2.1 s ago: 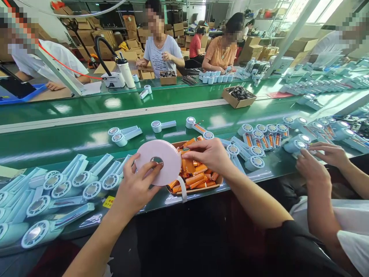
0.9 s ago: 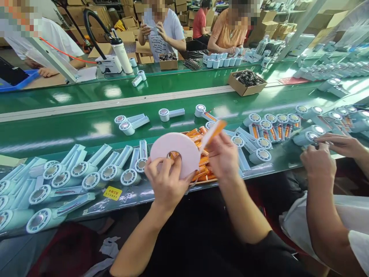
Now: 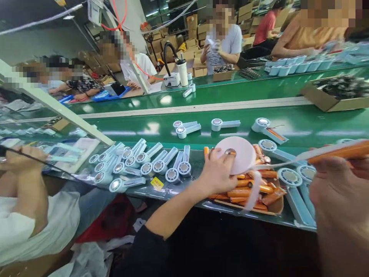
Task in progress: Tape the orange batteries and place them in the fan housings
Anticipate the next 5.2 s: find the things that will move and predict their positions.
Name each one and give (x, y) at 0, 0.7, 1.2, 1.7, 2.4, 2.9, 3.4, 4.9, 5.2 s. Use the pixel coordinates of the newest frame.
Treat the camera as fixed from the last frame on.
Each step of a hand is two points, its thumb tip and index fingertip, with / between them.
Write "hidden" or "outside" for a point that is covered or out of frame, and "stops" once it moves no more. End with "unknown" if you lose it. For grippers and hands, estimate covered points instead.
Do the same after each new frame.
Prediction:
white foam tape roll: (234, 155) (227, 170) (231, 177) (231, 177) (231, 177) (231, 177) (231, 177) (189, 162) (207, 170)
orange battery: (293, 164) (310, 176) (337, 115) (259, 115) (240, 125) (244, 126) (249, 127) (306, 114) (306, 114)
orange battery: hidden hidden hidden hidden hidden hidden hidden (260, 178) (265, 169)
light blue fan housing: (224, 124) (224, 124) (246, 112) (235, 123) (235, 122) (241, 123) (244, 123) (297, 108) (297, 108)
left hand: (235, 177)/(234, 156) (225, 193)/(234, 176) (239, 124)/(235, 129) (227, 131)/(228, 132) (238, 122)/(235, 123) (243, 122)/(239, 121) (247, 121)/(243, 121) (192, 180)/(197, 163) (197, 181)/(208, 177)

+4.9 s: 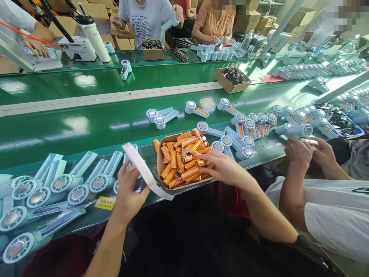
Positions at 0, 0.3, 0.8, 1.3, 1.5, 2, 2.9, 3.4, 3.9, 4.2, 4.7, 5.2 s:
white foam tape roll: (140, 166) (162, 167) (170, 161) (179, 167) (177, 167) (177, 167) (177, 167) (166, 165) (161, 167) (157, 168) (162, 162) (183, 158)
orange battery: (201, 162) (202, 157) (202, 154) (263, 121) (232, 113) (192, 113) (192, 115) (200, 115) stops
orange battery: hidden hidden hidden hidden hidden hidden hidden hidden (188, 164) (194, 158) (190, 161) (264, 117)
light blue fan housing: (165, 119) (165, 119) (165, 119) (165, 119) (180, 113) (186, 121) (188, 114) (194, 117) stops
left hand: (149, 181)/(150, 165) (154, 181)/(164, 173) (163, 176)/(174, 166) (184, 163)/(182, 149) (180, 121)/(178, 119) (181, 122)/(183, 124) (186, 129)/(186, 123) (166, 182)/(172, 168) unknown
right hand: (196, 175)/(191, 168) (200, 167)/(197, 160) (193, 162)/(193, 152) (261, 117)/(264, 114) (227, 119)/(234, 110) (188, 116)/(191, 113) (193, 120)/(189, 117) (200, 178)/(192, 170) (186, 179)/(181, 175) (196, 163)/(190, 153) (186, 170)/(183, 161) (257, 122)/(260, 117)

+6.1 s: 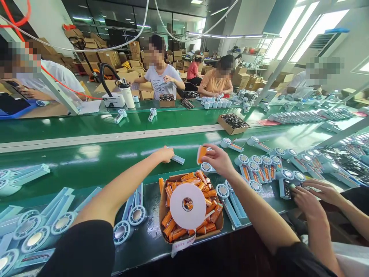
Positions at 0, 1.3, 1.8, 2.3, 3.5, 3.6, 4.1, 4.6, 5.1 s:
white foam tape roll: (187, 205) (189, 202) (166, 203) (169, 207) (175, 205) (173, 204) (184, 199) stops
orange battery: (202, 155) (203, 163) stops
orange battery: hidden hidden (230, 198) (217, 211) (203, 215) (212, 211) (244, 193) (207, 155) (180, 156)
light blue fan housing: (174, 158) (198, 160) stops
light blue fan housing: hidden (141, 207) (141, 207) (141, 207) (141, 207) (141, 207) (138, 200) (169, 158) (174, 158)
left hand: (174, 161)/(172, 158) (180, 221)/(187, 207) (168, 222)/(168, 209) (166, 225)/(172, 211) (171, 221)/(179, 209) (182, 223)/(179, 206) (159, 210)/(151, 194) (160, 163)/(168, 162) (176, 153)/(173, 153)
right hand: (200, 158)/(201, 146) (219, 206)/(215, 205) (227, 196)/(218, 193) (208, 200)/(204, 193) (194, 219)/(193, 195) (203, 206)/(207, 193) (243, 188)/(252, 177) (204, 158)/(209, 144) (178, 159)/(175, 155)

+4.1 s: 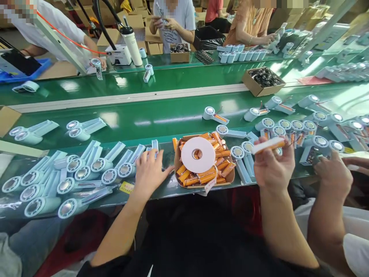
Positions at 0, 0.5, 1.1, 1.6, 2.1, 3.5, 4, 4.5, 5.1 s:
white foam tape roll: (198, 155) (198, 155) (198, 155) (198, 155) (198, 155) (177, 157) (178, 152) (186, 156) (191, 157)
orange battery: (270, 146) (228, 108) (194, 117) (191, 120) hidden (218, 117) stops
orange battery: hidden hidden hidden hidden hidden (230, 153) (213, 163) (237, 153) (264, 147)
light blue fan housing: (155, 152) (182, 119) (187, 119) (188, 119) (189, 115) (212, 115) stops
light blue fan housing: (130, 163) (130, 163) (130, 163) (130, 163) (130, 163) (130, 163) (130, 163) (130, 163) (144, 159)
left hand: (174, 163)/(165, 150) (173, 124)/(181, 123) (189, 115)/(185, 115) (192, 115)/(189, 114) (200, 132)/(200, 127) (175, 171)/(181, 159) (179, 166)/(184, 156) (196, 166)/(191, 157) (150, 168)/(144, 162)
right hand: (264, 146)/(279, 136) (223, 114)/(231, 98) (191, 121)/(189, 117) (189, 125)/(188, 123) (185, 118)/(185, 113) (221, 159)/(221, 151) (200, 167)/(197, 155) (241, 144)/(234, 142) (257, 153)/(271, 140)

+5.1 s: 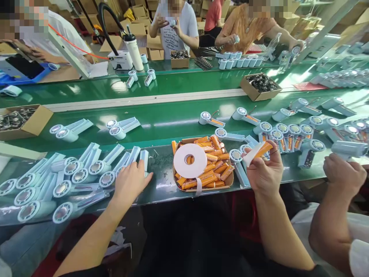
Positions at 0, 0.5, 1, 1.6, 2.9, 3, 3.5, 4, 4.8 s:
white foam tape roll: (190, 161) (190, 161) (190, 161) (190, 161) (165, 161) (163, 161) (173, 163) (175, 165) (178, 159)
orange battery: (259, 152) (204, 116) (187, 124) (187, 130) (217, 124) stops
orange battery: hidden hidden hidden hidden (208, 156) (207, 156) (230, 151) (221, 163) (204, 153)
light blue fan housing: (142, 164) (177, 125) (180, 129) (182, 129) (210, 122) stops
left hand: (148, 174)/(142, 167) (174, 134)/(175, 133) (182, 124)/(183, 128) (189, 124)/(186, 124) unknown
right hand: (254, 158)/(267, 144) (200, 117)/(205, 109) (186, 128)/(186, 124) (186, 136)/(185, 132) (206, 161)/(205, 161) (208, 158)/(207, 156) (227, 152)/(218, 151) (212, 164)/(224, 161) (201, 159)/(198, 151)

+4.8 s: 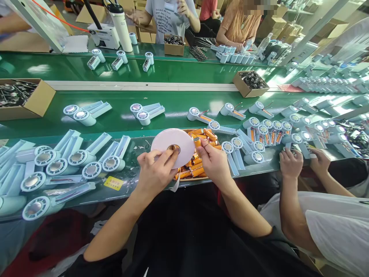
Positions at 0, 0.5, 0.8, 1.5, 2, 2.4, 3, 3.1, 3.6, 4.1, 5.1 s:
white foam tape roll: (172, 148) (174, 151) (176, 155) (195, 161) (195, 161) (195, 161) (195, 161) (195, 161) (190, 159) (155, 143) (169, 151)
orange battery: (199, 144) (207, 143) (208, 145) (231, 122) (181, 113) (181, 120) (186, 119) stops
light blue fan housing: (150, 115) (150, 115) (150, 115) (165, 118) (171, 120) (172, 121) (176, 118) (182, 116) stops
left hand: (173, 164)/(178, 149) (187, 163)/(178, 149) (190, 169)/(183, 156) (159, 122)/(164, 118) (167, 123)/(169, 125) (170, 117)/(173, 120) (178, 119)/(180, 115) (187, 141)/(190, 131) (187, 181)/(194, 163) (161, 162)/(157, 144) (164, 167)/(168, 155)
right hand: (196, 149)/(193, 142) (202, 146)/(208, 141) (210, 143)/(214, 141) (227, 126)/(231, 113) (179, 119)/(176, 110) (181, 123)/(177, 118) (187, 119)/(184, 118) (207, 115)/(203, 119) (221, 158)/(218, 160) (192, 211)/(195, 213) (207, 137)/(202, 130)

